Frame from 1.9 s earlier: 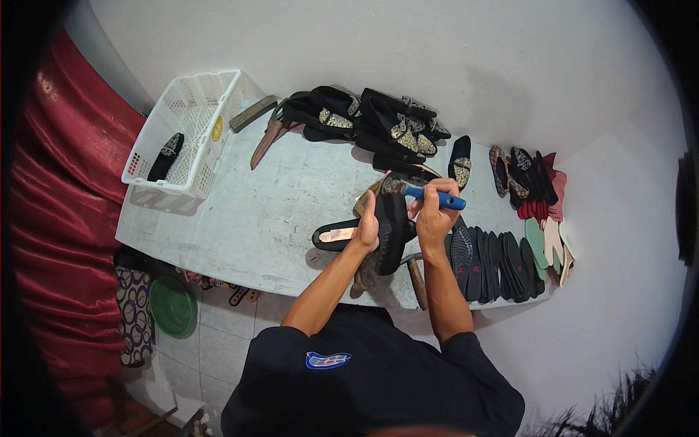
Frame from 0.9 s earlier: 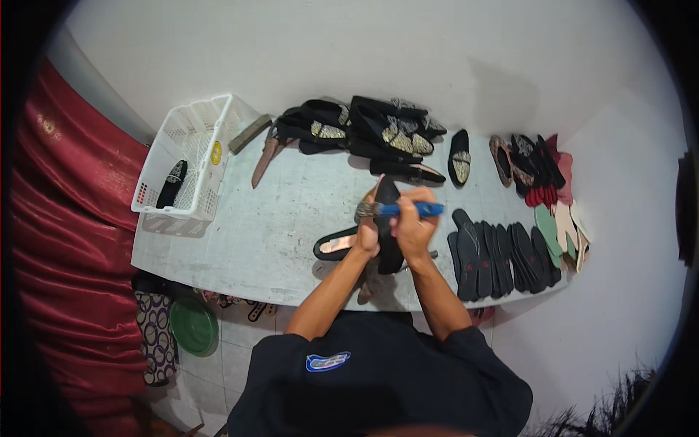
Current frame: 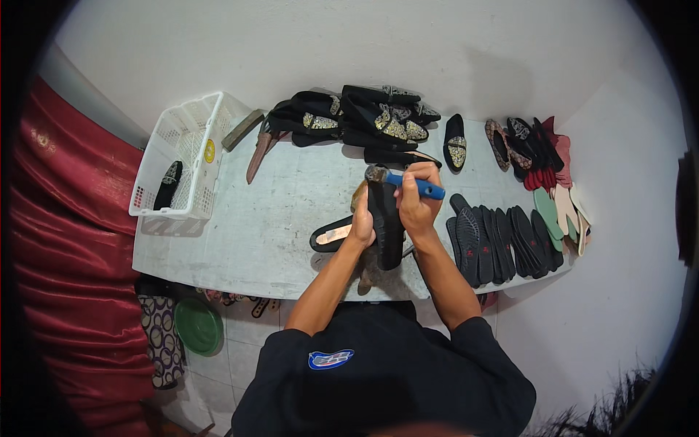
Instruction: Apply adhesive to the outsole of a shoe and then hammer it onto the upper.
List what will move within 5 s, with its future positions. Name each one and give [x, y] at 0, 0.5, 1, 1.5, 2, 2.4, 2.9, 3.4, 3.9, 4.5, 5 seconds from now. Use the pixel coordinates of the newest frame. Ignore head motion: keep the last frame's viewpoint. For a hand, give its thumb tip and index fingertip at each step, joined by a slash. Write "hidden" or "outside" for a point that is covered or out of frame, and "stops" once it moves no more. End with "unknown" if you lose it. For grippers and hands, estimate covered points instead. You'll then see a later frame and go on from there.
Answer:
blue-handled glue brush: [405, 181] [393, 191] [403, 192] [403, 205] [399, 207] [408, 188] [421, 189] [416, 191] [416, 189] [412, 190] [406, 206]
right hand: [408, 174]/[410, 181] [393, 182]/[395, 186] [406, 184]/[407, 191] [405, 197]/[406, 204] [401, 202]/[402, 207] [410, 181]/[410, 188] [418, 184]/[419, 190] [414, 183]/[415, 191] [410, 184]/[412, 190] [411, 182]/[412, 188] [406, 198]/[407, 203]

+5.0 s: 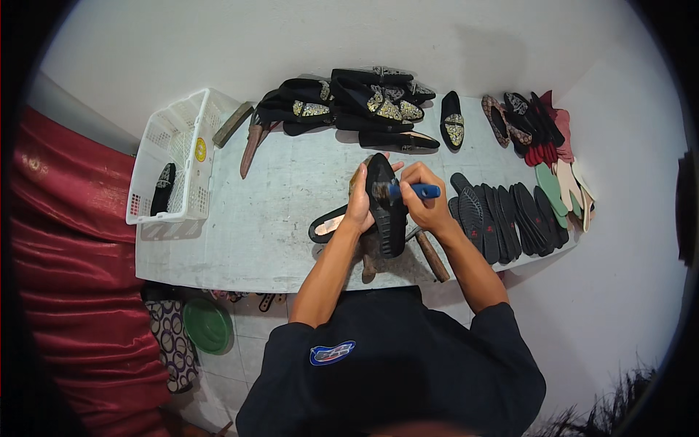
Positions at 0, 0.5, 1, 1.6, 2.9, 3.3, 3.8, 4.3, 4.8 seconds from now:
black rubber outsole: [386, 206] [386, 207] [389, 202] [389, 204] [388, 209] [390, 206] [392, 194] [390, 182] [387, 184]
blue-handled glue brush: [405, 190] [413, 191] [423, 178] [421, 171] [425, 190] [432, 197] [445, 212] [436, 200] [400, 164]
left hand: [358, 161]/[387, 154] [358, 162]/[388, 153] [363, 162]/[394, 154] [365, 164]/[394, 157] [364, 163]/[396, 161] [366, 162]/[398, 161] [365, 157]/[401, 154] [350, 138]/[390, 134] [360, 145]/[392, 145]
right hand: [404, 183]/[406, 187] [411, 183]/[415, 188] [421, 169]/[423, 176] [421, 167]/[422, 175] [422, 182]/[427, 186] [436, 186]/[438, 193] [453, 200]/[454, 206] [441, 191]/[443, 196] [399, 154]/[401, 161]

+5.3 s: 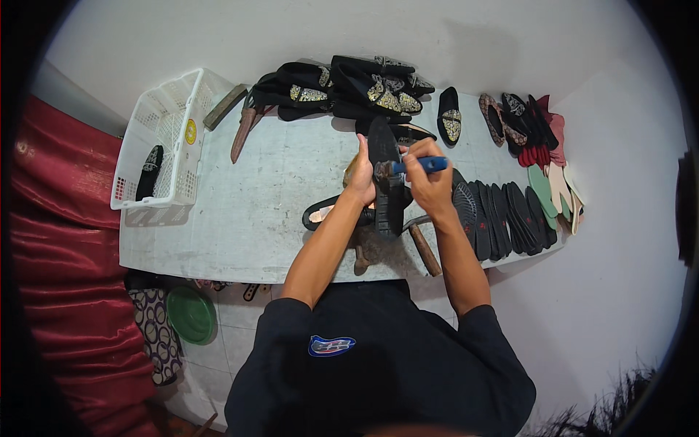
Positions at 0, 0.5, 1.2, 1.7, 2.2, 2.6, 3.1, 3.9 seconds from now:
black rubber outsole: [386, 180] [383, 176] [384, 178] [384, 179] [385, 179] [383, 178] [383, 178] [379, 160]
blue-handled glue brush: [411, 166] [411, 197] [410, 213] [390, 245] [400, 261] [420, 234] [433, 242] [421, 204]
left hand: [356, 135]/[401, 147] [356, 134]/[399, 150] [357, 134]/[396, 149] [358, 134]/[396, 150] [353, 134]/[391, 143] [354, 134]/[393, 146] [351, 135]/[392, 142] [350, 128]/[392, 129]
right hand: [409, 158]/[411, 163] [410, 185]/[413, 194] [407, 205]/[411, 209] [388, 243]/[393, 245] [392, 259]/[398, 259] [418, 230]/[421, 231] [436, 233]/[438, 240] [424, 195]/[427, 200]

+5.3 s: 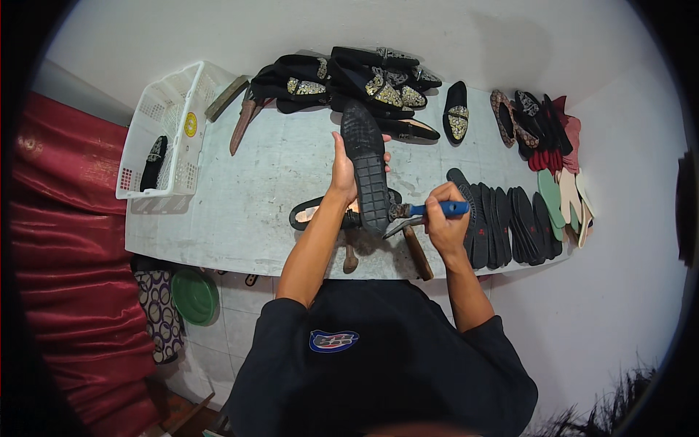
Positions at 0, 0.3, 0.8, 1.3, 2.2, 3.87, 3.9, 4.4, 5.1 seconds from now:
black rubber outsole: [367, 166] [361, 163] [359, 162] [360, 163] [362, 160] [359, 164] [358, 164] [360, 164] [347, 164]
blue-handled glue brush: [430, 210] [412, 205] [408, 202] [424, 216] [397, 222] [422, 204] [414, 210] [407, 204] [375, 155]
left hand: [332, 131]/[387, 141] [324, 132]/[380, 139] [321, 131]/[379, 136] [320, 131]/[377, 134] [323, 131]/[380, 134] [320, 132]/[379, 135] [319, 132]/[378, 134] [321, 132]/[381, 137] [309, 136]/[359, 127]
right hand: [428, 200]/[433, 208] [412, 198]/[419, 202] [410, 199]/[416, 201] [424, 215]/[430, 216] [397, 221]/[401, 224] [423, 200]/[425, 205] [416, 206]/[420, 212] [409, 195]/[412, 200] [373, 149]/[377, 150]

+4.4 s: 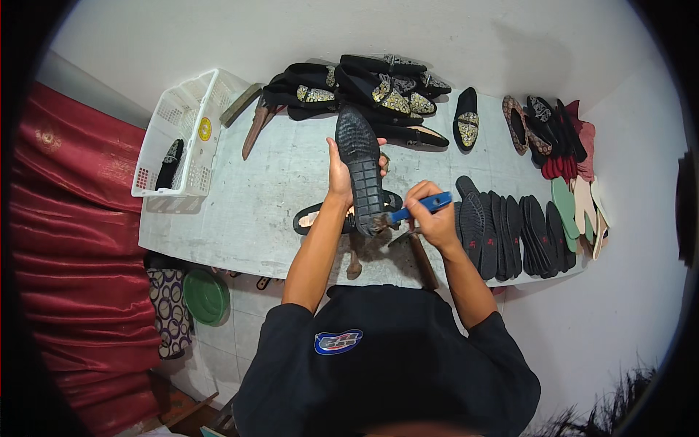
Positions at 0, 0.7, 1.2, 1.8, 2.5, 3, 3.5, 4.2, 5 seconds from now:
black rubber outsole: [363, 169] [351, 170] [339, 173] [350, 168] [320, 193] [355, 201] stops
blue-handled glue brush: [411, 211] [384, 161] [386, 163] [388, 157] stops
left hand: [324, 137]/[384, 143] [314, 142]/[363, 133] [301, 147]/[343, 129] [309, 147]/[366, 132] [295, 198]/[317, 189] [312, 213]/[317, 197] [321, 229]/[318, 199] [320, 233]/[317, 202] [319, 236]/[317, 201]
right hand: [409, 201]/[413, 206] [380, 157]/[384, 157] [389, 157]/[394, 151] [403, 140]/[402, 135] [318, 170]/[323, 165] [405, 178]/[411, 175] [414, 190]/[425, 183] [407, 197]/[412, 186] [402, 196]/[406, 189]

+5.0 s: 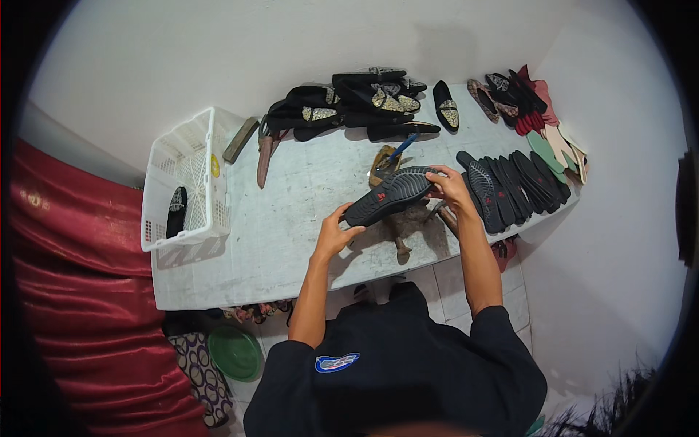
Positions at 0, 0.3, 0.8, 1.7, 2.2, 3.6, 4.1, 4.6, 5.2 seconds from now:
wooden-handled hammer: [449, 220] [449, 220] [449, 220] [448, 224] [478, 196] [449, 184] [447, 175] [444, 173] [427, 191]
left hand: [365, 232]/[352, 203] [414, 212]/[392, 163] [421, 201]/[411, 170] [403, 190]/[387, 162] [404, 219]/[389, 178] [382, 211]/[382, 211] stops
right hand: [428, 175]/[426, 171] [426, 180]/[426, 172] [427, 193]/[422, 194] [447, 235]/[454, 229] [468, 204]/[470, 203] [443, 192]/[450, 201] [444, 185]/[453, 194] [437, 185]/[447, 194] [426, 193]/[438, 201]

